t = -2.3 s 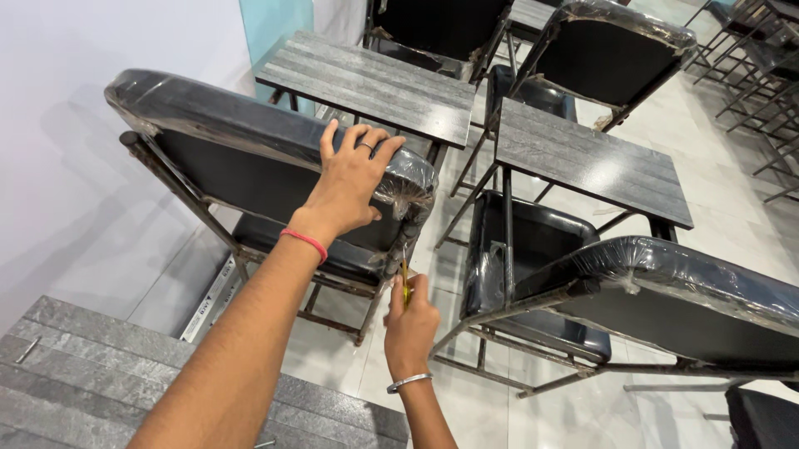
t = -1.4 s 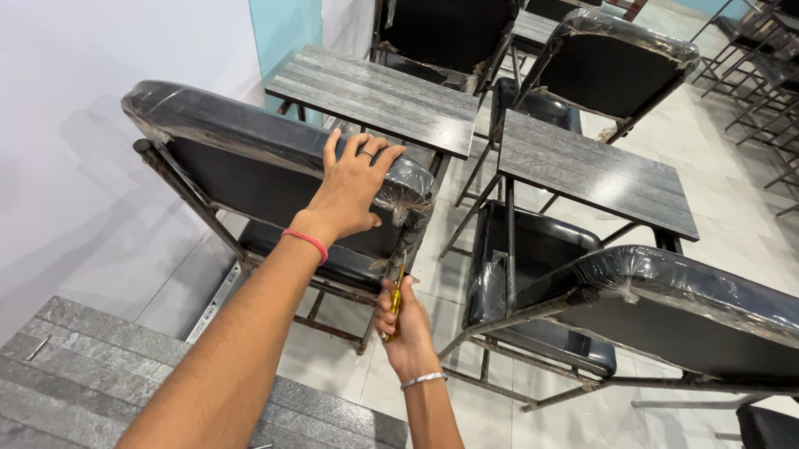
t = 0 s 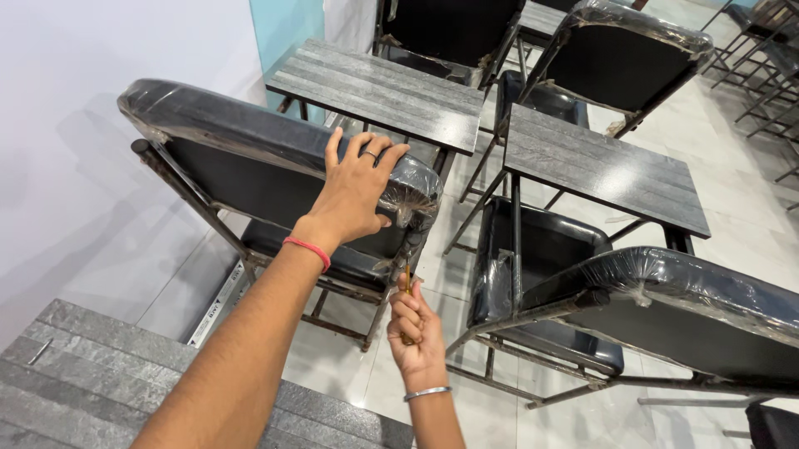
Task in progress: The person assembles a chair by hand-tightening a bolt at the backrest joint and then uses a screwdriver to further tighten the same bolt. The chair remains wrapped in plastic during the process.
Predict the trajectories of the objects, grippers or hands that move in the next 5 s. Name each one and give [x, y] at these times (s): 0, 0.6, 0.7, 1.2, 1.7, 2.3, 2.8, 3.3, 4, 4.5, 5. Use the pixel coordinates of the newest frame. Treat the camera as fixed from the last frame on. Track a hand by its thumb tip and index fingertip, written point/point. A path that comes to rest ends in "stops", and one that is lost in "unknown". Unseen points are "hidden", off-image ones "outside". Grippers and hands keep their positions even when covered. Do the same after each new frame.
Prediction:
right hand: [420, 282]/[405, 277] [402, 282]/[394, 293] [403, 284]/[394, 293] [400, 282]/[409, 287] [408, 280]/[404, 291] [417, 283]/[405, 286] [410, 279]/[414, 273] [406, 282]/[397, 278] [413, 281]/[414, 287] [408, 282]/[411, 293] [400, 287]/[409, 293]

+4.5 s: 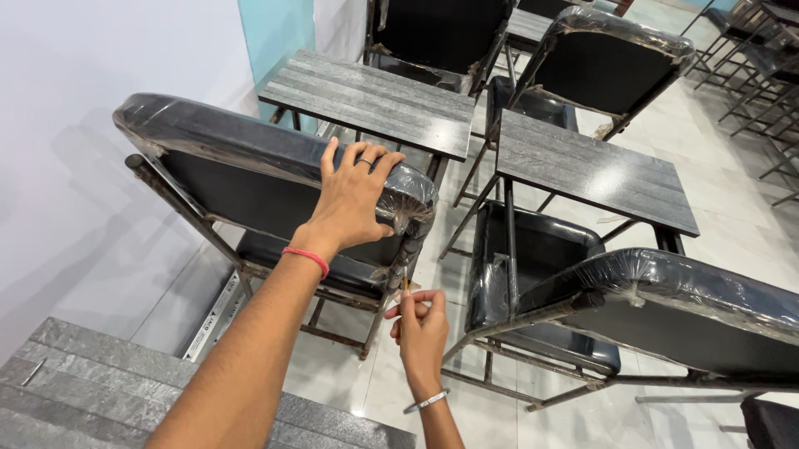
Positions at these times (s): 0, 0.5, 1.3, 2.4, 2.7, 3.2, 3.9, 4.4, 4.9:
yellow-handled screwdriver: [406, 293] [406, 295] [405, 291] [399, 316] [401, 312] [418, 305] [410, 307] stops
right hand: [406, 288]/[410, 299] [399, 292]/[407, 299] [401, 290]/[406, 294] [415, 290]/[412, 301] [407, 288]/[401, 294] [409, 297]/[416, 287] [403, 297]/[409, 285] stops

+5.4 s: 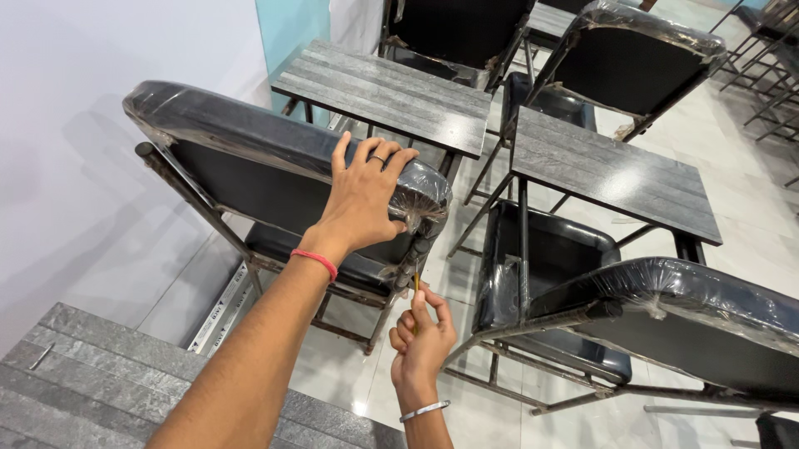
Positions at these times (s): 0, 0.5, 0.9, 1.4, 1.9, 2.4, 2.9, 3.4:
yellow-handled screwdriver: [417, 292] [417, 306] [420, 301] [409, 308] [416, 306] [417, 302] [413, 290] [412, 306]
right hand: [423, 295]/[419, 287] [433, 297]/[418, 300] [411, 292]/[417, 302] [416, 286]/[403, 297] [416, 288]/[413, 290] [409, 293]/[411, 299] [411, 289]/[411, 299] [421, 285]/[413, 288]

